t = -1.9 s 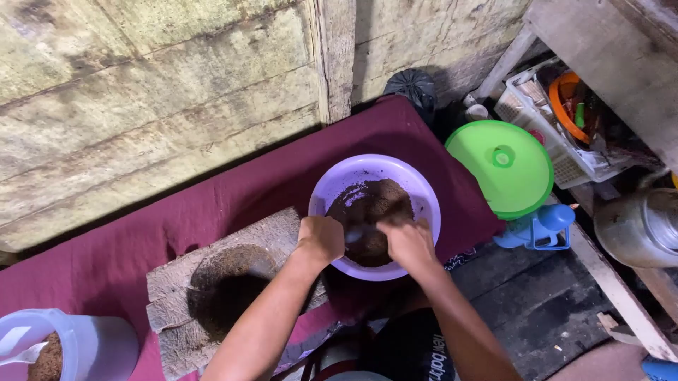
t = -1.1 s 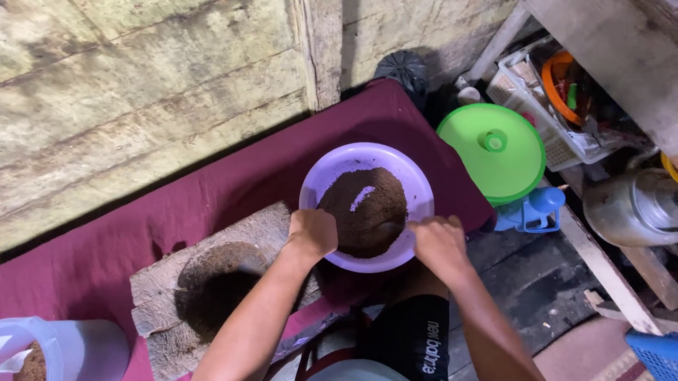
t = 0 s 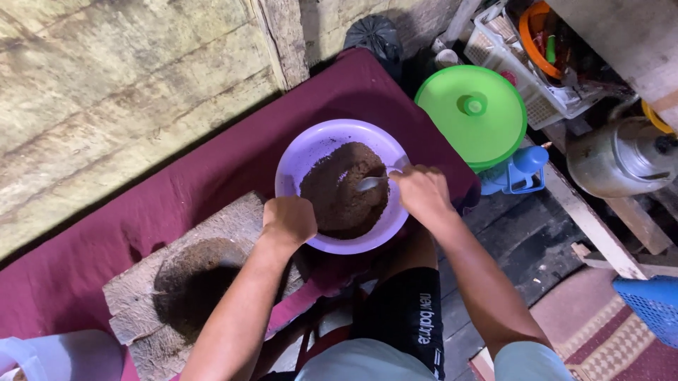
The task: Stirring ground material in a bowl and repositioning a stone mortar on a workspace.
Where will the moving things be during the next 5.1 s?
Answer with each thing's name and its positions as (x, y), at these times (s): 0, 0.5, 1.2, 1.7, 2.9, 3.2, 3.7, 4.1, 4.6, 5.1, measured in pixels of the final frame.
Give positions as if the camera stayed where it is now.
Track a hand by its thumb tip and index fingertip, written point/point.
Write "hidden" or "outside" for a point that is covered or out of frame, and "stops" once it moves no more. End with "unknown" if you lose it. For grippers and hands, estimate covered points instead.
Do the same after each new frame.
rectangular block mortar: (199, 288) (199, 288) (207, 289) (213, 274) (163, 176) (167, 173) (155, 185) stops
purple plastic bowl: (343, 186) (348, 186) (348, 186) (348, 186) (348, 186) (348, 186) (348, 186) (348, 186) (345, 200) (261, 282)
left hand: (301, 220)/(301, 227) (276, 245)/(283, 229) (107, 362)/(103, 321) (122, 309)/(112, 278) (89, 203)/(62, 173) (81, 203)/(64, 178) (63, 256)/(81, 227) (233, 256)/(240, 238) (276, 213)/(279, 207) (186, 324)/(199, 305)
right hand: (403, 185)/(394, 185) (397, 183)/(394, 168) (276, 239)/(267, 205) (261, 218)/(263, 179) (215, 120)/(205, 88) (214, 118)/(206, 90) (318, 98)/(316, 91) (435, 142)/(432, 134) (422, 173)/(400, 182) (338, 228)/(310, 239)

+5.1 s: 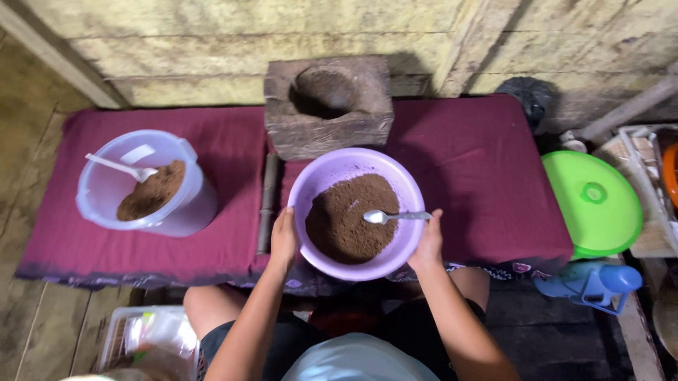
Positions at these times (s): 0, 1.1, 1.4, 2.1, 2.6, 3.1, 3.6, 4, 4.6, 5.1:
metal spoon: (394, 216) (394, 216) (394, 216) (394, 216) (369, 213) (374, 210) (378, 223) (359, 211) (365, 193) (354, 232)
white plastic utensil: (123, 168) (123, 168) (123, 168) (123, 168) (174, 192) (151, 180) (304, 201) (320, 216) (316, 216) (313, 231)
translucent blue plastic bucket: (145, 183) (145, 183) (142, 183) (192, 202) stops
left hand: (291, 208)/(299, 204) (93, 242)/(102, 230) (82, 206)/(88, 199) (134, 227)/(139, 218) (150, 185)/(149, 174) (122, 183)/(126, 181) (299, 206)/(300, 207) (313, 202)/(316, 199) (312, 218)/(314, 215) (311, 239)/(310, 239)
right hand: (440, 208)/(409, 206) (242, 163)/(239, 164) (175, 149)/(180, 144) (231, 167)/(227, 159) (385, 207)/(384, 195) (383, 206)/(386, 206) (398, 218)/(390, 207) (364, 205)/(360, 205) (381, 201)/(371, 195) (373, 239)/(359, 234)

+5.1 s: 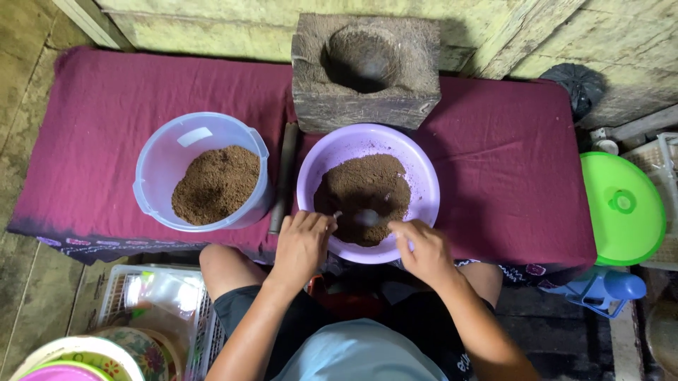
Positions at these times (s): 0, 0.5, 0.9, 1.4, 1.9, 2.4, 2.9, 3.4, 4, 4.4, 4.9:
metal spoon: (378, 221) (367, 182) (375, 219) (378, 229) (390, 163) (387, 237) (382, 201) (365, 211) (394, 219) (353, 189) (380, 211)
white plastic utensil: (335, 216) hidden hidden hidden hidden (349, 230) (328, 213) (319, 213) stops
left hand: (334, 226)/(333, 225) (340, 190)/(341, 192) (336, 220)/(340, 223) (335, 211)/(333, 212) (332, 187)/(331, 184) (345, 237)/(349, 236) (334, 224)/(330, 223) (317, 227)/(315, 224) (320, 225)/(319, 223) stops
right hand: (400, 232)/(387, 226) (379, 197)/(365, 190) (393, 222)/(382, 217) (386, 241)/(381, 235) (396, 167)/(391, 163) (407, 242)/(398, 239) (399, 215)/(392, 208) (388, 211)/(374, 209) (413, 223)/(407, 222) (375, 197)/(362, 191) (406, 220)/(394, 213)

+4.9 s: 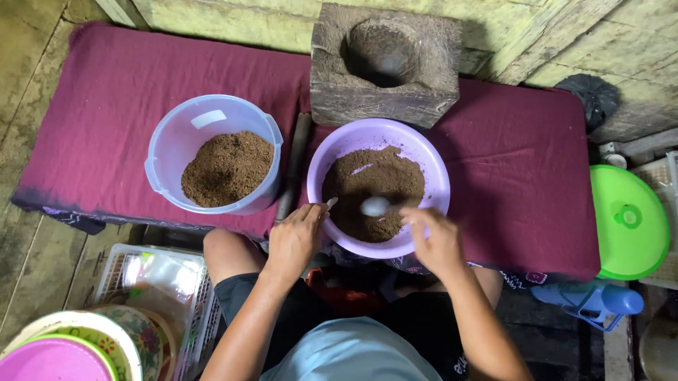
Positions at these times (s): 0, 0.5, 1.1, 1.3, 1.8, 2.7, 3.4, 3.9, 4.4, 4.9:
metal spoon: (388, 208) (417, 205) (366, 228) (371, 190) (364, 196) (379, 165) (380, 225) (412, 165) (423, 172) (385, 181)
right hand: (412, 219)/(401, 212) (418, 221)/(413, 219) (379, 241)/(371, 238) (392, 206)/(377, 200) (385, 207)/(372, 202) (394, 174)/(378, 166) (399, 233)/(387, 229) (422, 179)/(415, 176) (428, 188)/(422, 181) (403, 185)/(393, 179)

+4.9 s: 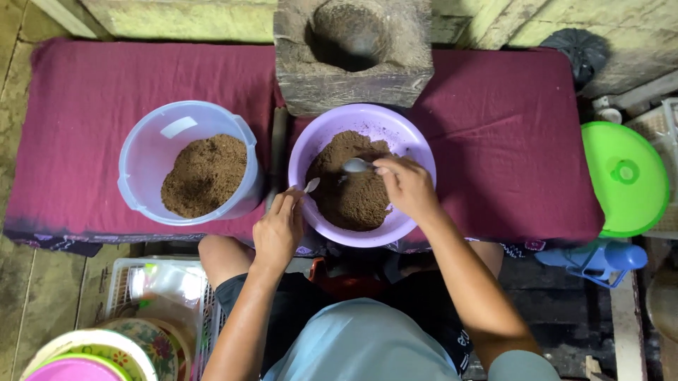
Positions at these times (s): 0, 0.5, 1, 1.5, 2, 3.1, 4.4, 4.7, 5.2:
metal spoon: (368, 166) (385, 218) (338, 172) (385, 139) (411, 169) (399, 191) (391, 152) (397, 142) (406, 151)
white plastic utensil: (310, 186) (310, 186) (306, 182) (306, 184) (310, 187) (311, 188) (318, 188) (322, 194) (329, 204)
left hand: (300, 200)/(301, 199) (300, 201)/(303, 197) (297, 199)/(300, 195) (298, 199)/(301, 195) (301, 201)/(304, 196) (300, 200)/(303, 196) (313, 197)/(314, 195) (350, 148)/(352, 147) (318, 214)/(323, 216)
right hand: (387, 169)/(376, 163) (404, 214)/(396, 218) (361, 179)/(346, 178) (399, 148)/(390, 144) (427, 187)/(415, 183) (417, 196)/(406, 193) (406, 165)/(396, 158) (420, 149)/(413, 144) (412, 167)/(407, 163)

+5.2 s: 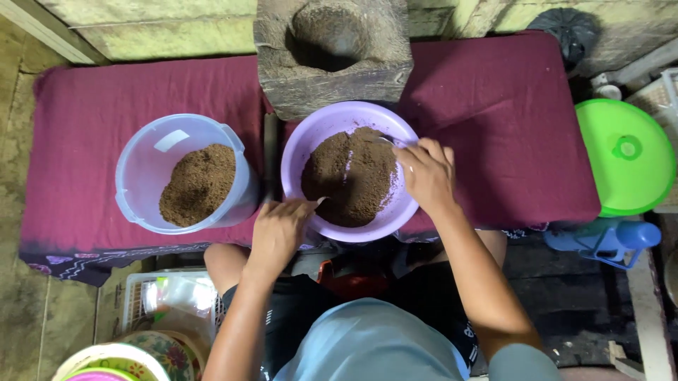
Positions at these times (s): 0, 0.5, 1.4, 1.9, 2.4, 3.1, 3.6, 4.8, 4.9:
metal spoon: (391, 143) (355, 214) (381, 149) (338, 172) (373, 173) (349, 178) (343, 184) (378, 187) (361, 193)
white plastic utensil: (319, 201) (315, 193) (309, 204) (298, 199) (305, 196) (309, 194) (310, 191) (315, 196) (316, 196)
left hand: (308, 212)/(314, 214) (303, 208)/(307, 204) (304, 223)/(308, 219) (283, 225)/(290, 216) (293, 214)/(297, 208) (299, 207)/(303, 203) (298, 205)/(302, 203) (294, 218)/(304, 216) (302, 215)/(303, 213)
right hand: (399, 158)/(393, 155) (369, 223)/(361, 219) (390, 158)/(383, 157) (350, 168)/(342, 171) (391, 174)/(381, 173) (363, 181)/(354, 182) (364, 190)/(353, 190) (385, 195)/(378, 193) (372, 207)/(368, 204)

